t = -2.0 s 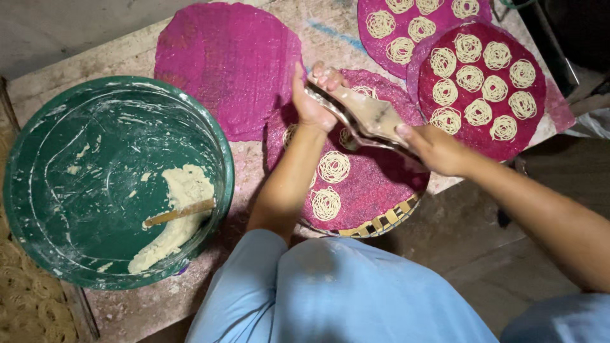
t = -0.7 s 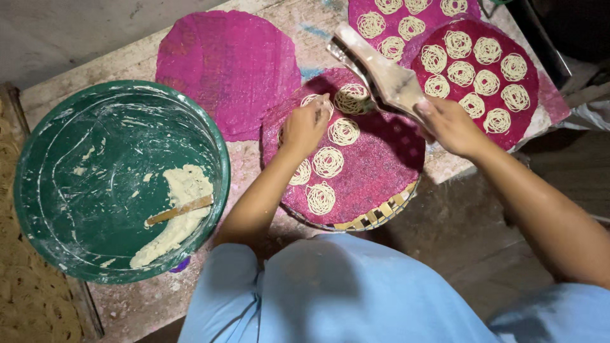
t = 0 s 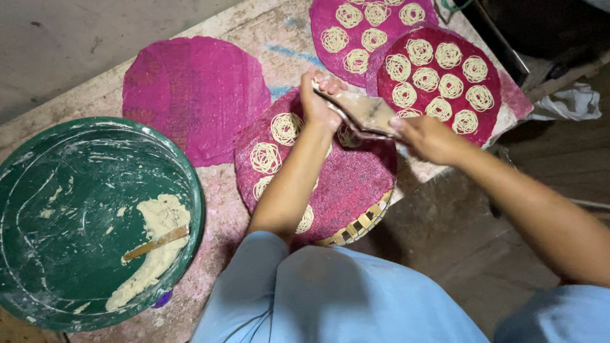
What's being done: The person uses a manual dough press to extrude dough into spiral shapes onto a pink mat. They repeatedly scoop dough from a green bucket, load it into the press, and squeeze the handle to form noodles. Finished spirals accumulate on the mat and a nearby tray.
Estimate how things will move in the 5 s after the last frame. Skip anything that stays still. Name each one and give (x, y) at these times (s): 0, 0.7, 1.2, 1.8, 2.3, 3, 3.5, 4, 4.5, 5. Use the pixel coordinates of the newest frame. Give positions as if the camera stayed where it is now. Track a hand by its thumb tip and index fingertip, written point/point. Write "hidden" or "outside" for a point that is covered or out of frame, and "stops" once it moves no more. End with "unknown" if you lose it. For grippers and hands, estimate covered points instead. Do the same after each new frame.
wooden hand dough press: (364, 113) (372, 92) (380, 83) (299, 206) (192, 333) (73, 208) (79, 251) (81, 245) (110, 228) (255, 214)
flat wooden spatula: (156, 243) (156, 243) (156, 243) (156, 243) (156, 243) (156, 243) (162, 250) (168, 259) (176, 269) (230, 276)
left hand: (312, 65)/(317, 81) (313, 45)/(323, 60) (338, 81)/(348, 100) (339, 215)/(350, 193) (176, 303)/(196, 276) (105, 232)/(103, 233) (112, 268)/(93, 259) (123, 266)/(92, 250) (137, 250)/(110, 202) (248, 240)/(259, 213)
right hand: (393, 121)/(404, 146) (402, 102)/(411, 117) (405, 102)/(411, 119) (371, 238)/(399, 195) outside (182, 220)/(176, 211) (189, 196)/(185, 186) (209, 230)/(214, 225) (227, 279)/(220, 255) (262, 287)/(245, 261)

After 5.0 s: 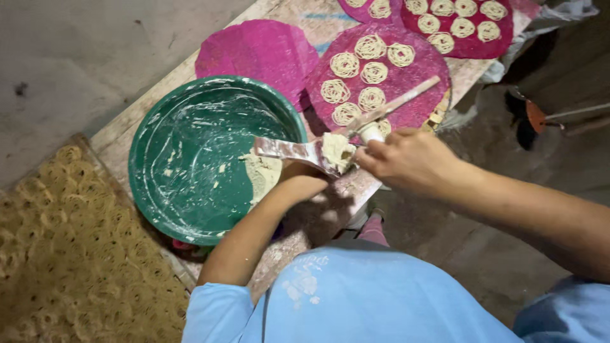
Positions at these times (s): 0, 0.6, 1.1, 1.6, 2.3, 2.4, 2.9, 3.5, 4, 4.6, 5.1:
wooden hand dough press: (334, 148) (322, 124) (303, 126) (267, 110) (219, 121) (266, 136) (441, 135) (433, 78) (432, 85) (420, 80) (421, 71)
flat wooden spatula: (355, 155) (400, 137) (356, 135) (320, 145) (276, 186) (274, 184) (260, 174) stops
left hand: (333, 172)/(336, 148) (338, 145)/(329, 103) (316, 130)/(318, 118) (288, 119)/(285, 91) (241, 153)/(235, 140) (281, 166)/(285, 156) (419, 158)/(421, 146) (428, 115)/(427, 93) (357, 53)/(369, 52) (339, 50)/(355, 54) (341, 45)/(358, 45)
right hand: (380, 166)/(359, 149) (433, 147)/(424, 129) (391, 142)/(365, 125) (346, 165)/(333, 144) (297, 184)/(284, 168) (323, 155)/(312, 129) (517, 125)/(539, 63) (510, 88)/(467, 73) (475, 91)/(471, 123) (454, 88)/(453, 108) (459, 81)/(454, 97)

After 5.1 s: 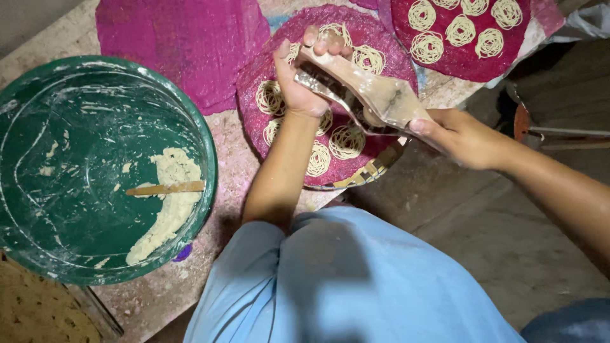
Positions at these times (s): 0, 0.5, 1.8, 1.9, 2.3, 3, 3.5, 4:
wooden hand dough press: (379, 100) (386, 88) (380, 80) (388, 73) (385, 66) (412, 84) (417, 66) (422, 61)
left hand: (285, 42)/(306, 49) (319, 107)/(319, 96) (288, 17)/(311, 34) (298, 15)/(322, 31) (331, 34)/(355, 55) (326, 5)/(360, 20) (332, 8)/(354, 26) (335, 4)/(359, 18)
right hand: (418, 125)/(414, 132) (422, 117)/(411, 116) (413, 94)/(417, 116) (425, 89)/(424, 104) (419, 85)/(414, 89) (453, 97)/(442, 125) (451, 78)/(452, 99) (457, 72)/(461, 93)

